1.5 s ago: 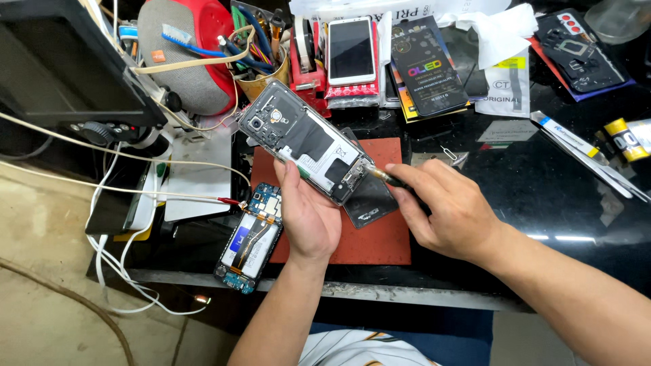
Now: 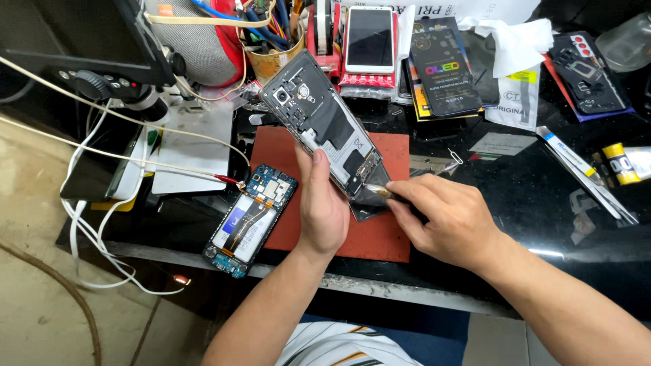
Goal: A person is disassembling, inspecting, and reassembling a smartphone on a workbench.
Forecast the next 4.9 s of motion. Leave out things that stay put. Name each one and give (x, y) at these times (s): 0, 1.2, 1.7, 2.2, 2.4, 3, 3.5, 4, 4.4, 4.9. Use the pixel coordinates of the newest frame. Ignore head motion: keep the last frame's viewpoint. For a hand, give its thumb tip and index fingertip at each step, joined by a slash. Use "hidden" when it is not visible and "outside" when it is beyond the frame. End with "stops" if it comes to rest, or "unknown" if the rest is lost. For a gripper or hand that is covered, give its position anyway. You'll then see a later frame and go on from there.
smartphone with its back removed: (321, 126) (321, 128) (323, 129) (338, 136) (341, 139) (366, 152) (390, 160) (390, 162) (355, 152) (302, 136)
slim metal pry knife: (392, 195) (396, 192) (401, 181) (414, 196) (423, 189) (458, 162) (449, 172) (447, 175) (468, 154) (416, 173)
small metal cover plate: (365, 172) (367, 171) (370, 173) (379, 186) (380, 189) (411, 171) (409, 179) (408, 183) (425, 160) (369, 184)
left hand: (319, 152)/(306, 114) (321, 151)/(308, 112) (322, 154)/(307, 116) (343, 165)/(325, 121) (344, 168)/(328, 122) (379, 170)/(320, 122) (404, 183)/(407, 180) (407, 184)/(405, 187) (352, 154)/(362, 145) (275, 146)/(246, 120)
right hand: (392, 200)/(386, 186) (398, 193)/(393, 186) (402, 186)/(399, 172) (399, 199)/(398, 171) (401, 193)/(399, 169) (432, 169)/(435, 155) (425, 183)/(424, 173) (425, 185)/(423, 178) (444, 160)/(444, 148) (397, 174)/(394, 161)

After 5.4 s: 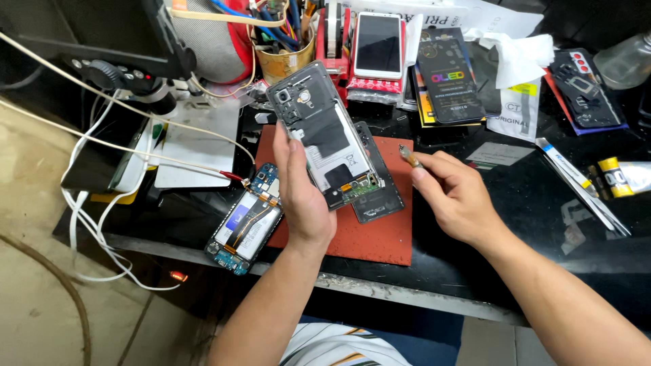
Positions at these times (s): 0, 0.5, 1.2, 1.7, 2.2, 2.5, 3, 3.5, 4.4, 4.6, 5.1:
smartphone with its back removed: (324, 135) (315, 138) (297, 136) (302, 136) (317, 140) (324, 157) (312, 186) (308, 269) (223, 247) (188, 246) (192, 248)
slim metal pry knife: (416, 165) (440, 217) hidden hidden hidden hidden (374, 228) stops
white charging cable: (73, 244) (73, 244) (73, 244) (73, 244) (73, 244) (73, 244) (73, 244) (73, 244) (63, 293) (38, 298) (18, 309)
left hand: (290, 146)/(281, 117) (280, 150)/(274, 122) (261, 149)/(258, 119) (264, 149)/(259, 119) (274, 145)/(287, 107) (292, 161)/(302, 122) (326, 232)/(291, 182) (159, 323)/(160, 300) (82, 326)/(93, 316) (64, 333)/(85, 322) (49, 339)/(67, 330)
right hand: (418, 172)/(406, 160) (401, 184)/(394, 176) (376, 180)/(374, 172) (379, 174)/(386, 170) (418, 181)/(421, 176) (414, 190)/(418, 177) (338, 190)/(366, 235) (309, 262)/(299, 237) (216, 252)/(220, 227) (181, 249)/(186, 223) (185, 251)/(192, 227)

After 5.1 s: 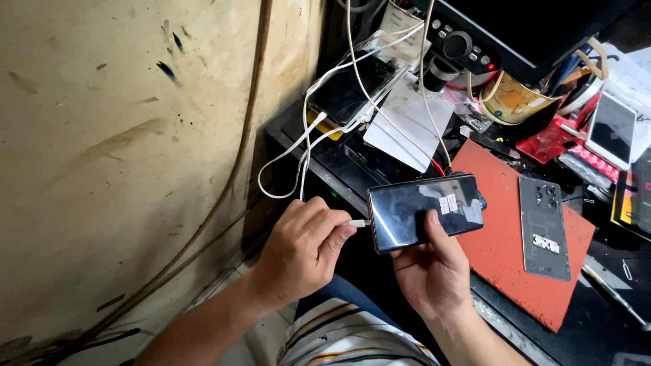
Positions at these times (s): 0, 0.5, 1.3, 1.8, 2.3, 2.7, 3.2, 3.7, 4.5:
smartphone with its back removed: (425, 212) (429, 215) (442, 216) (420, 240) (388, 212) (367, 187) (372, 179) stops
white charging cable: (303, 185) (299, 185) (301, 189) (324, 199) (317, 187) (309, 172) (308, 166) (305, 169) (304, 170)
left hand: (350, 228)/(347, 226) (356, 228)/(357, 220) (359, 230)/(361, 226) (403, 282)/(398, 218) (380, 248)/(367, 195) (364, 220)/(350, 168) (370, 212)/(353, 158) stops
right hand: (430, 214)/(425, 194) (433, 217)/(428, 198) (429, 225)/(429, 191) (396, 254)/(392, 230) (465, 297)/(490, 254) (637, 294)/outside (611, 284)/(649, 269) (602, 285)/(637, 266) (598, 285)/(634, 266)

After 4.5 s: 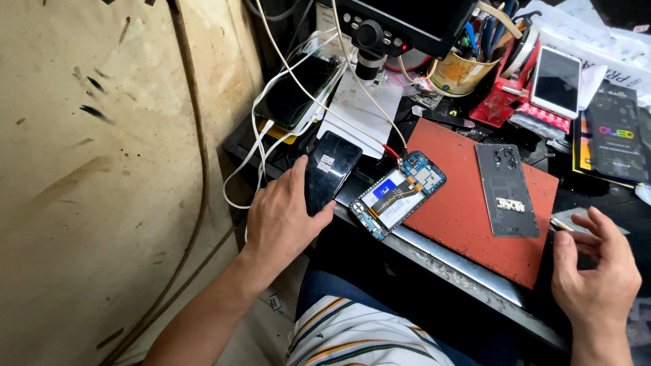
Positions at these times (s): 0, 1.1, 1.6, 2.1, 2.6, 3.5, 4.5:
smartphone with its back removed: (327, 175) (321, 185) (323, 184) (267, 166) (264, 159) (374, 200) (383, 187)
white charging cable: (259, 178) (255, 186) (251, 186) (270, 243) (251, 210) (262, 213) (265, 199)
left hand: (332, 202)/(303, 158) (326, 213)/(291, 185) (330, 213)/(288, 191) (241, 192)/(273, 165) (270, 204)/(236, 163) (367, 239)/(329, 216) (327, 236)/(320, 220)
right hand: (565, 235)/(594, 210) (565, 236)/(589, 209) (563, 235)/(589, 209) (564, 235)/(590, 210) (564, 235)/(589, 210) (373, 243)/(360, 216) (392, 208)/(380, 197)

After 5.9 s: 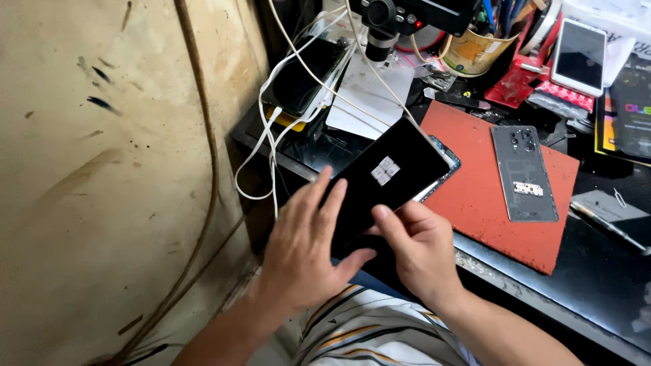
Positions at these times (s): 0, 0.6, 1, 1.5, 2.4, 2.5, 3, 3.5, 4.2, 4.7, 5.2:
smartphone with its back removed: (378, 181) (288, 170) (286, 169) (290, 172) (286, 175) (285, 176) (283, 177) (286, 180) (286, 180) (269, 182) (279, 185)
white charging cable: (275, 193) (300, 257) (298, 256) (302, 258) (307, 258) (310, 258) (312, 260) (315, 261) (309, 263) stops
left hand: (375, 248)/(341, 183) (287, 212)/(311, 177) (280, 207)/(314, 185) (284, 211)/(322, 191) (306, 217)/(326, 190) (309, 220)/(325, 191) (302, 220)/(324, 192) (320, 229)/(322, 189) (299, 236)/(333, 201) (275, 230)/(316, 200) (280, 233)/(322, 203)
right hand: (378, 211)/(390, 238) (339, 222)/(324, 224) (324, 226)/(315, 236) (326, 229)/(320, 239) (322, 230)/(319, 232) (323, 231)/(320, 234) (324, 233)/(321, 237) (326, 238)/(322, 239) (317, 245)/(312, 205) (323, 244)/(309, 244) (326, 235)/(315, 244)

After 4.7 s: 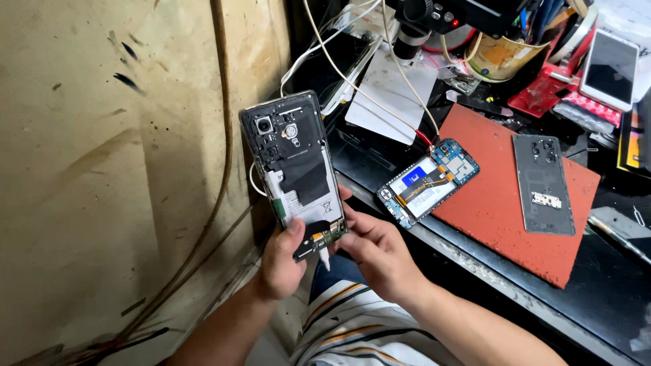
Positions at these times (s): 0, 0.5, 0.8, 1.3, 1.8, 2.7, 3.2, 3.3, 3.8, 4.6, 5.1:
smartphone with its back removed: (294, 173) (301, 176) (290, 168) (369, 193) (378, 196) (391, 204) (402, 185) (402, 184) (449, 176) (485, 183) (463, 192)
white charging cable: (324, 259) (327, 260) (310, 230) (280, 180) (282, 183) (273, 197) (288, 183) (287, 187) (278, 193) (306, 171) (317, 167)
left hand: (298, 222)/(339, 194) (303, 225)/(344, 198) (293, 239)/(301, 178) (367, 239)/(317, 184) (372, 245)/(333, 189) (389, 241)/(361, 199) (338, 240)/(322, 217) (338, 234)/(328, 218) (339, 235)/(323, 209) (336, 222)/(336, 216) (383, 217)/(378, 209)
right hand: (342, 240)/(326, 239) (344, 231)/(332, 239) (349, 246)/(345, 208) (406, 241)/(407, 199) (384, 239)/(379, 229) (446, 202)/(421, 179) (462, 161)/(440, 151) (462, 160)/(441, 151) (511, 154)/(493, 143) (558, 169)/(541, 151) (528, 175)/(512, 171)

